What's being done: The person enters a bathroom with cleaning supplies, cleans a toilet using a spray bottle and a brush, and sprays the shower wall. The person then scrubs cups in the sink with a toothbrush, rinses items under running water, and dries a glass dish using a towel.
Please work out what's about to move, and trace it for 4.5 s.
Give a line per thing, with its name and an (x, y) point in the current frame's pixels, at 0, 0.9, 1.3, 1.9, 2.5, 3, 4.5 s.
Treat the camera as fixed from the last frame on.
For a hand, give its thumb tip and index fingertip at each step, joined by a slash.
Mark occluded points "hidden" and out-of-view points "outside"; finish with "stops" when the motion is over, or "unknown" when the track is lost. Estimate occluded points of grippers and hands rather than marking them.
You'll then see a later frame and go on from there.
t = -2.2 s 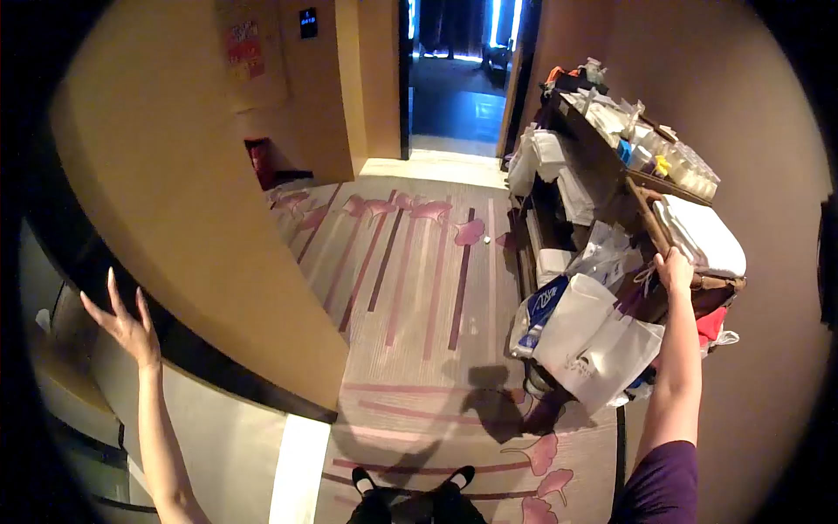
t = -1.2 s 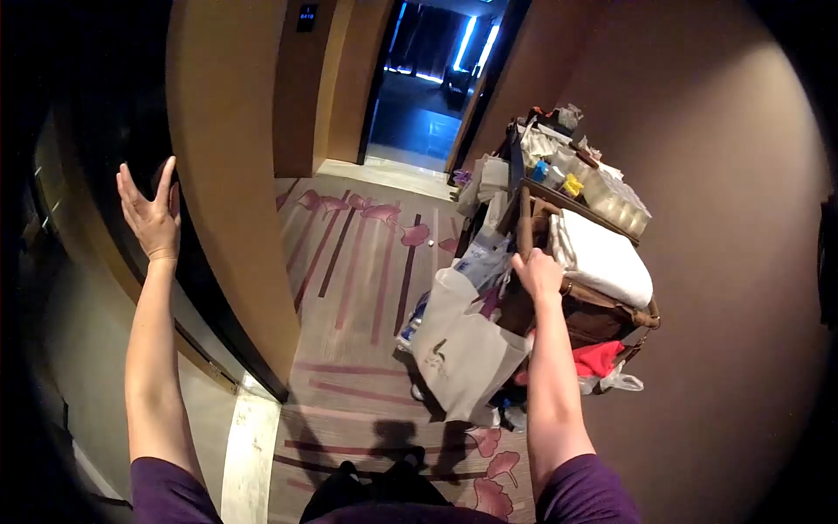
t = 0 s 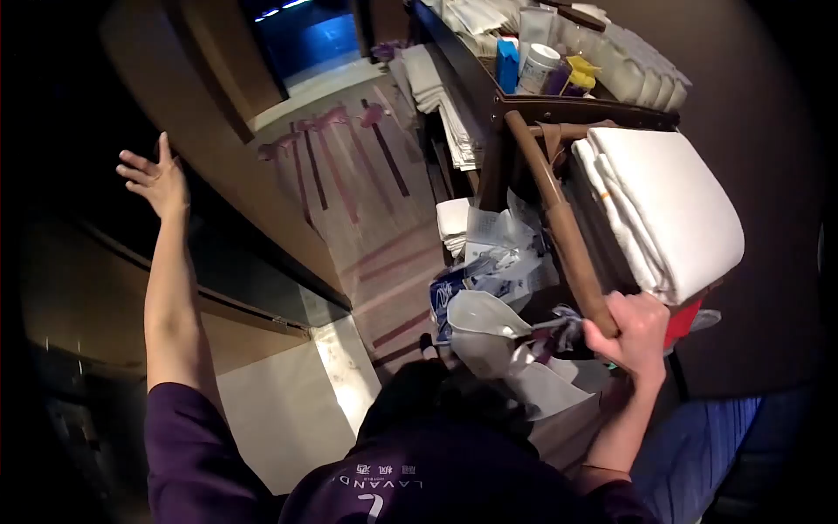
housekeeping cart: (537, 144) (498, 121) (497, 104) (481, 79) (481, 79) (481, 79) hidden
black cleaning caddy with supplies: outside outside outside (453, 6) outside (304, 127) (193, 196)
spray bottle with green liquid: hidden hidden outside outside outside (265, 108) (167, 185)
white toilet brush: hidden hidden hidden outside outside (265, 115) (210, 193)
left hand: (172, 151)/(162, 128) (325, 35)/(328, 20) outside outside outside (263, 56)/(265, 55) (192, 189)/(186, 204)
right hand: (586, 320)/(617, 320) (568, 172)/(582, 182) (595, 233)/(613, 235) (375, 186)/(383, 197) (260, 232)/(264, 233) (207, 216)/(214, 217) (165, 186)/(159, 189)

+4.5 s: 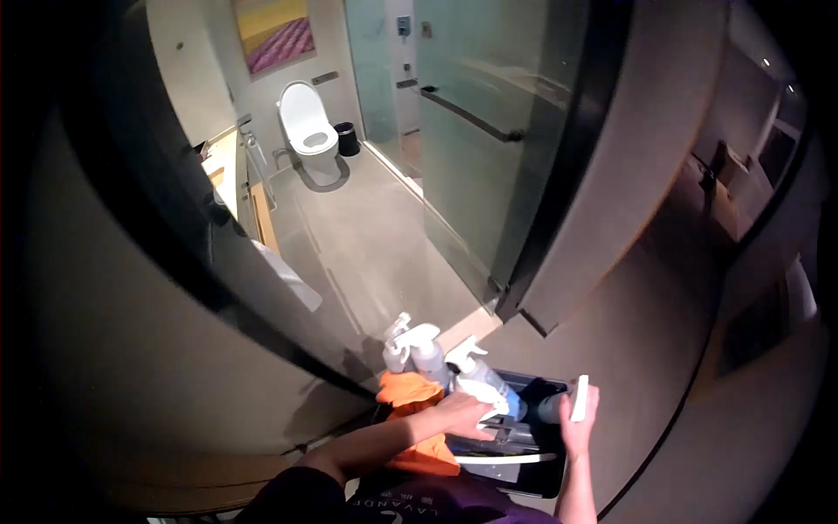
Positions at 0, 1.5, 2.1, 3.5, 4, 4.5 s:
black cleaning caddy with supplies: (491, 430) (391, 139) (335, 133) (342, 115) (342, 120) (339, 135)
spray bottle with green liquid: (560, 406) (398, 104) (321, 113) (315, 114) (314, 119) (307, 132)
white toilet brush: (504, 458) (424, 165) (352, 136) (355, 117) (357, 121) (352, 136)
left hand: (489, 436)/(491, 409) (392, 133)/(382, 135) (324, 112)/(316, 119) (330, 104)/(322, 111) (332, 108)/(324, 116) (330, 121)/(322, 129)
right hand: (565, 401)/(575, 386) (401, 102)/(395, 87) (378, 65)/(378, 66) (307, 81)/(303, 84) (305, 83)/(302, 87) (313, 82)/(310, 84)

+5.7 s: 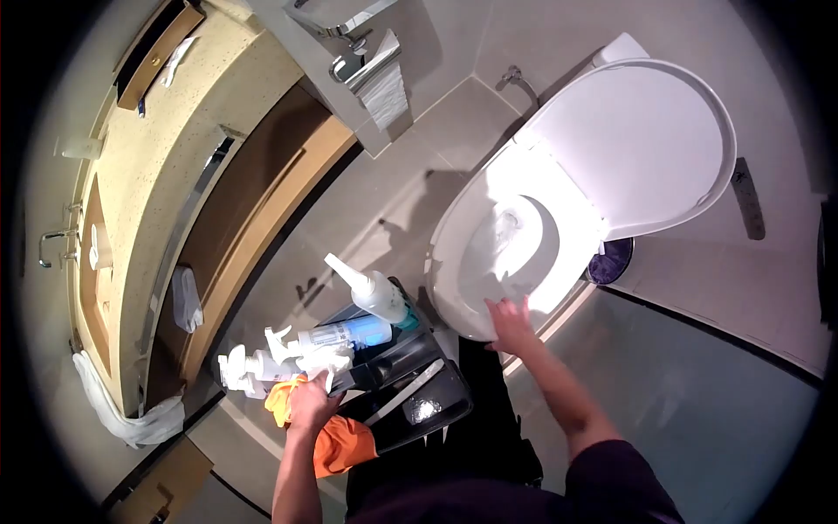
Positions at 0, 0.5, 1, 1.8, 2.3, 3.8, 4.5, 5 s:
black cleaning caddy with supplies: (377, 380) (382, 388) (369, 395) (380, 377) (391, 384) (335, 332) (341, 333) (332, 325)
spray bottle with green liquid: (377, 296) (414, 294) (465, 364) (507, 399) (524, 406) (477, 405) (586, 365) (536, 401)
white toilet brush: (406, 392) (416, 403) (405, 423) (407, 391) (425, 408) (361, 357) stops
white toilet seat: (508, 244) (631, 152) (637, 157) stops
left hand: (340, 393)/(327, 377) (355, 396)/(341, 380) (350, 397)/(343, 383) (344, 389)/(333, 371) (361, 397)/(355, 378) (302, 338)/(297, 322) stops
right hand: (490, 347)/(490, 301) (659, 223)/(668, 205) (441, 399)/(451, 357) (521, 359)/(527, 363) (539, 367)/(548, 366) (495, 363)/(510, 366) (684, 362)/(690, 363) (581, 363)/(592, 365)

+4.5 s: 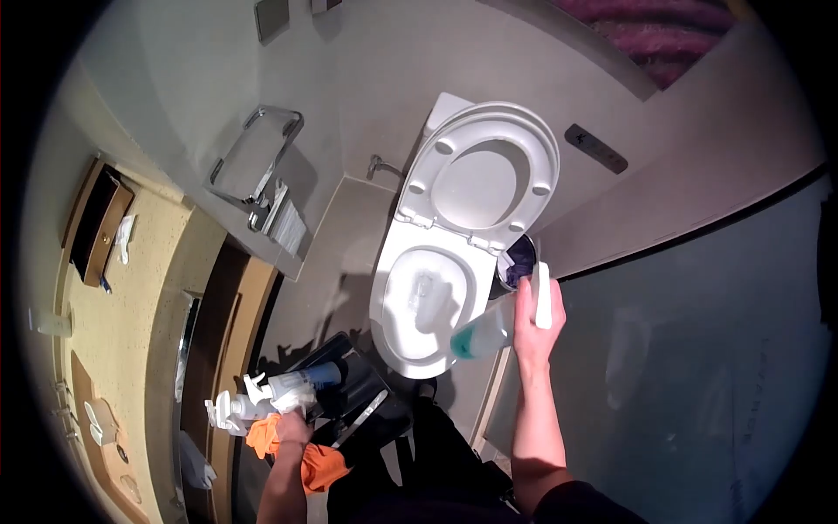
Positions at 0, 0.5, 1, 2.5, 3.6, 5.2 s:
black cleaning caddy with supplies: (338, 406) (330, 404) (330, 411) (242, 336) (227, 340) (227, 340)
spray bottle with green liquid: (492, 327) (489, 367) (439, 382) hidden (203, 290) (203, 290)
white toilet brush: (361, 418) (365, 419) (357, 416) (323, 330) (419, 282) (408, 353)
left hand: (312, 423)/(302, 414) (311, 424)/(304, 414) (309, 420)/(301, 412) (209, 360)/(201, 354) (176, 264)/(171, 232) (201, 295)/(188, 274)
right hand: (521, 287)/(528, 285) (480, 325)/(489, 323) (411, 360)/(412, 348) (376, 390)/(377, 387) (426, 298)/(423, 302) (452, 374)/(440, 359)

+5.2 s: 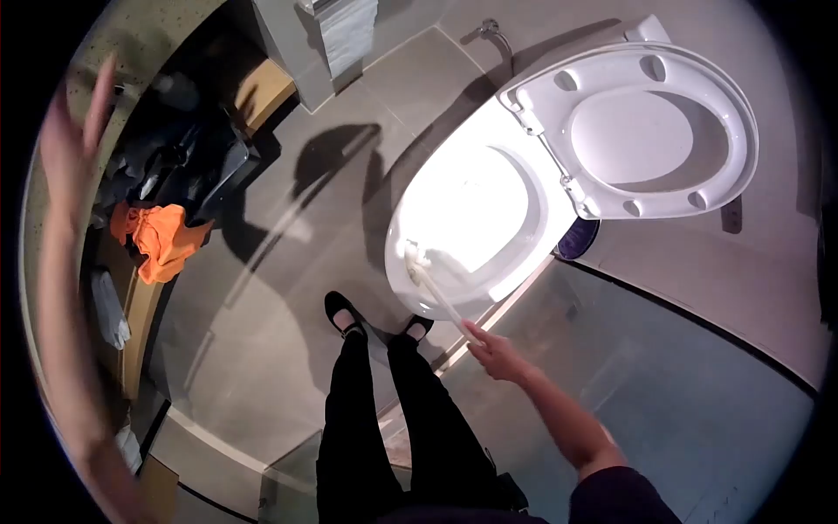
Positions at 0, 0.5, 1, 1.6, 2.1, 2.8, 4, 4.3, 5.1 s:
white toilet brush: (433, 288) (464, 226) (480, 200) (449, 249) (478, 270) (474, 239) (493, 200) (508, 201) (520, 200)
right hand: (480, 347)/(473, 319) (464, 255)/(465, 239) (490, 208)/(494, 217) (453, 292)/(458, 270) (495, 314)/(492, 289) (506, 278)/(496, 255) (509, 227)/(505, 221) (512, 219)/(514, 207) (540, 257)/(537, 232)

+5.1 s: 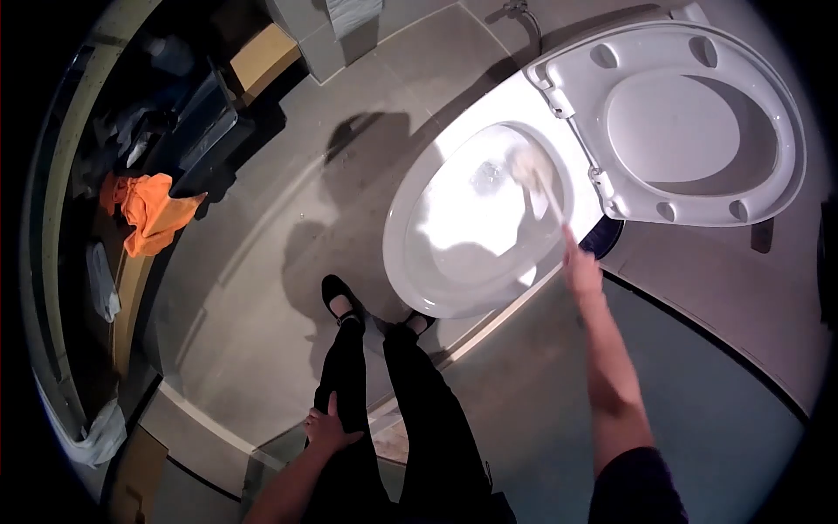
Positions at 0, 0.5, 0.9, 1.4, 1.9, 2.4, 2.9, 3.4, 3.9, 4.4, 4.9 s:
white toilet brush: (543, 190) (529, 223) (468, 251) (574, 153) (523, 316) (546, 132) (444, 331) (490, 191) (763, 243) (671, 79) (609, 222)
left hand: (361, 438)/(327, 393) (363, 440)/(329, 396) (363, 440)/(329, 395) (362, 439)/(328, 394) (353, 439)/(323, 396) (350, 438)/(320, 396) (353, 436)/(323, 395) (348, 437)/(321, 397) (340, 427)/(314, 382) (329, 420)/(308, 383) (327, 417)/(306, 382)
right hand: (560, 257)/(560, 228) (557, 269)/(544, 243) (472, 295)/(474, 278) (594, 244)/(599, 213) (514, 396)/(528, 372) (533, 215)/(549, 186) (484, 405)/(483, 380) (490, 224)/(494, 212) (682, 286)/(708, 283) (584, 157)/(629, 137) (589, 321)/(609, 286)

